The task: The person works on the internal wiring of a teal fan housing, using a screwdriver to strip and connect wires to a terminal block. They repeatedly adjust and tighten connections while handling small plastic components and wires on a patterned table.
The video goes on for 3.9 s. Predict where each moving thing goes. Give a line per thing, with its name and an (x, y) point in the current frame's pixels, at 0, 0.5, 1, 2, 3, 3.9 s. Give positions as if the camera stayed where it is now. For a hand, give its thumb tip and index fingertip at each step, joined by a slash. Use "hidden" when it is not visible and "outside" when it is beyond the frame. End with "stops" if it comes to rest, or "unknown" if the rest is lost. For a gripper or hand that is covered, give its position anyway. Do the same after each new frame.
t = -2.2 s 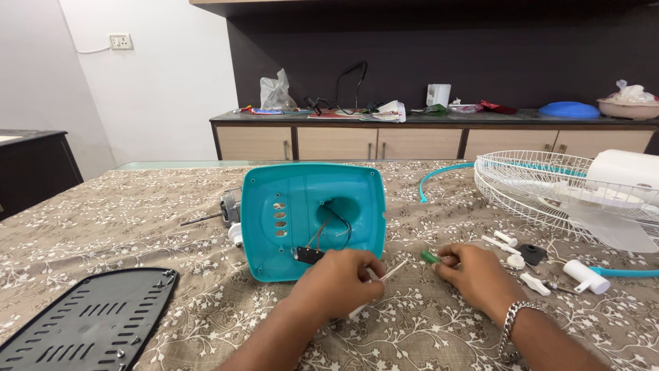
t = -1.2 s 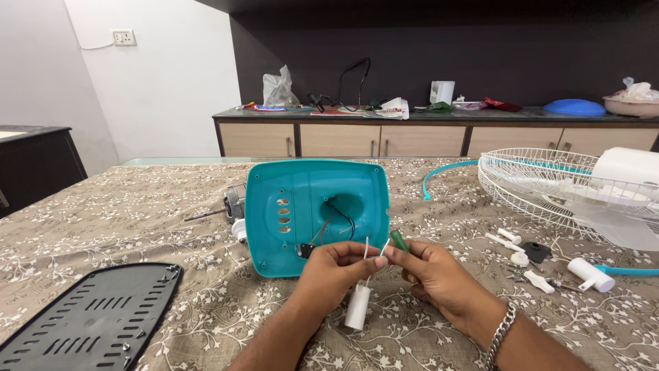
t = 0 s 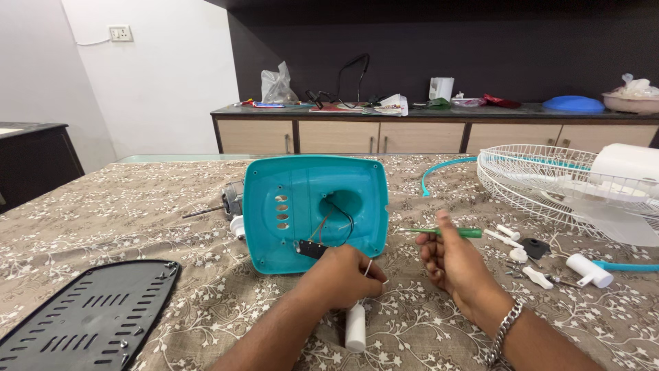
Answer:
green-handled screwdriver: (449, 232) (441, 233) (425, 237) (406, 237) (408, 237) (415, 244)
right hand: (441, 219)/(417, 246) (424, 229)/(411, 228) (432, 207)/(421, 211) (405, 208)/(398, 235) (408, 209)/(401, 234) (417, 212)/(411, 234)

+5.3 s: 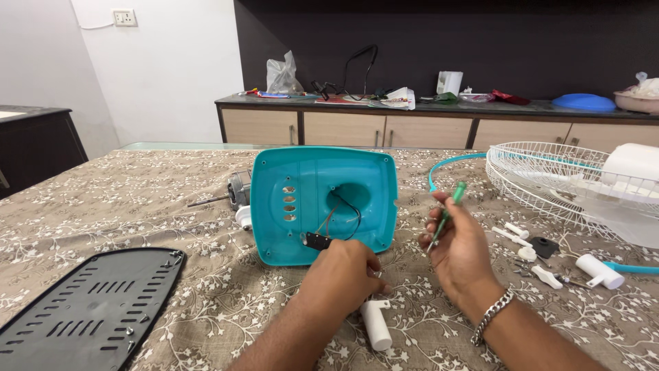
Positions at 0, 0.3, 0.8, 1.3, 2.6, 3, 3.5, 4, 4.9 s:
green-handled screwdriver: (446, 217) (430, 217) (440, 227) (423, 232) (424, 234) (423, 235) (423, 236) (422, 232) (421, 225)
white cylindrical capacitor with two wire leads: (376, 326) (374, 324) (373, 322) (368, 331) (373, 331) (373, 330) (373, 331) (373, 330) (367, 271)
left hand: (387, 293)/(373, 272) (381, 289)/(374, 267) (400, 284)/(398, 270) (392, 290)/(393, 281) (390, 293)/(388, 282) (389, 292)/(388, 281) (390, 293)/(386, 281) (390, 293)/(389, 281) (370, 216)/(363, 208)
right hand: (451, 203)/(434, 200) (426, 214)/(421, 208) (455, 195)/(440, 201) (421, 204)/(423, 233) (410, 216)/(425, 244) (421, 210)/(434, 238) (407, 214)/(423, 242) (417, 213)/(429, 237) (403, 219)/(398, 227)

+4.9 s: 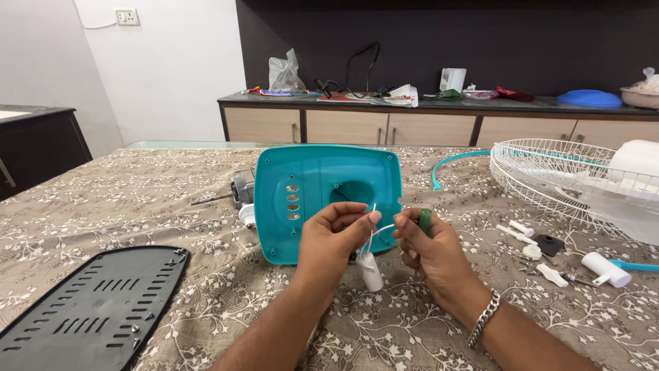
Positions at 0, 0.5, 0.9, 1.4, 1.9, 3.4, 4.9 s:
green-handled screwdriver: (424, 225) (405, 238) (401, 238) (400, 229) (409, 228) (423, 232) (429, 229)
left hand: (373, 216)/(366, 207) (378, 227)/(371, 213) (373, 228)/(378, 228) (401, 256)/(397, 244) (381, 240)/(383, 232) (386, 285)/(387, 280) (388, 283)/(388, 278)
right hand: (406, 218)/(401, 226) (378, 246)/(377, 235) (380, 239)/(377, 244) (392, 239)/(379, 237) (392, 229)/(384, 246) (408, 211)/(419, 241) (415, 211)/(423, 234)

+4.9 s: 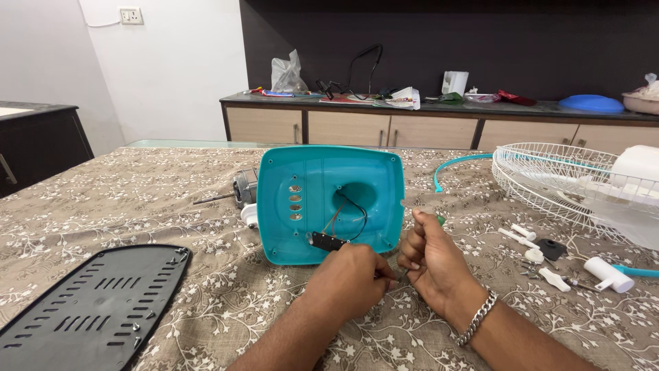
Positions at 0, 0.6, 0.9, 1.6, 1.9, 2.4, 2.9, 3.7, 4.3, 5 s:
green-handled screwdriver: (432, 231) hidden hidden (477, 276) stops
white cylindrical capacitor with two wire leads: hidden hidden (352, 278) (324, 288) (325, 292) (325, 291) (370, 265) (400, 282) (421, 289) (429, 297)
left hand: (391, 285)/(391, 280) (393, 262)/(390, 254) (377, 224)/(379, 228) (375, 249)/(374, 253) (377, 254)/(374, 255) (379, 253)/(375, 248) (368, 216)/(371, 217) (372, 224)/(375, 220) (373, 239)/(373, 233) (355, 230)/(359, 221)
right hand: (418, 213)/(426, 236) (449, 203)/(436, 213) (416, 240)/(428, 224) (391, 252)/(390, 243) (390, 252)/(394, 245) (388, 246)/(393, 261) (405, 223)/(408, 223) (384, 232)/(376, 233) (385, 238)/(378, 244) (387, 237)/(379, 246)

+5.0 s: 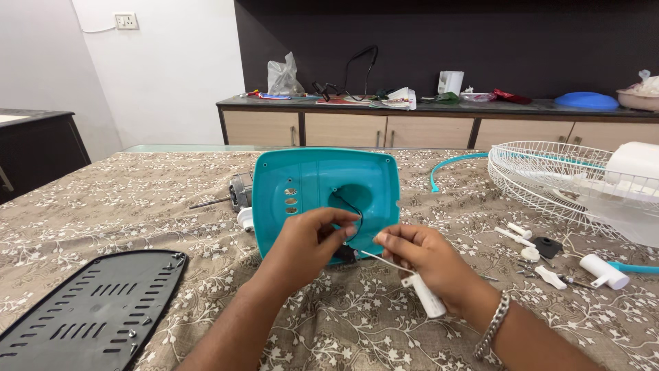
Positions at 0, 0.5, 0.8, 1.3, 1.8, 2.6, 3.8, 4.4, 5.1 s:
white cylindrical capacitor with two wire leads: (426, 296) (422, 298) (420, 300) (418, 302) (414, 294) (409, 301) (415, 305) (409, 305) (412, 296)
left hand: (352, 231)/(356, 222) (365, 245)/(365, 242) (370, 242)/(369, 249) (364, 250)/(367, 241) (369, 244)/(369, 251) (364, 250)/(361, 250) (364, 250)/(364, 230) (372, 244)/(369, 246) outside
right hand: (383, 237)/(376, 246) (378, 245)/(373, 252) (380, 253)/(380, 243) (381, 245)/(371, 253) (381, 252)/(378, 247) (380, 250)/(374, 246) (383, 242)/(375, 249) (385, 247)/(380, 251) (392, 231)/(388, 238)

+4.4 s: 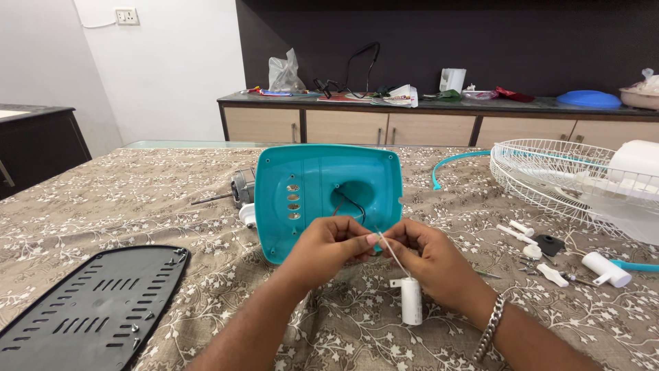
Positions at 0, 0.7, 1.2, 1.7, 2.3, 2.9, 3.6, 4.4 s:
white cylindrical capacitor with two wire leads: (411, 301) (414, 292) (415, 292) (414, 292) (432, 288) (432, 291) stops
left hand: (374, 239)/(372, 241) outside unknown
right hand: (388, 243)/(382, 247) (395, 227)/(391, 234) (396, 228)/(392, 236) (395, 228)/(391, 236) (397, 233)/(392, 243) (387, 242)/(382, 250) (390, 243)/(384, 253) (391, 240)/(389, 253)

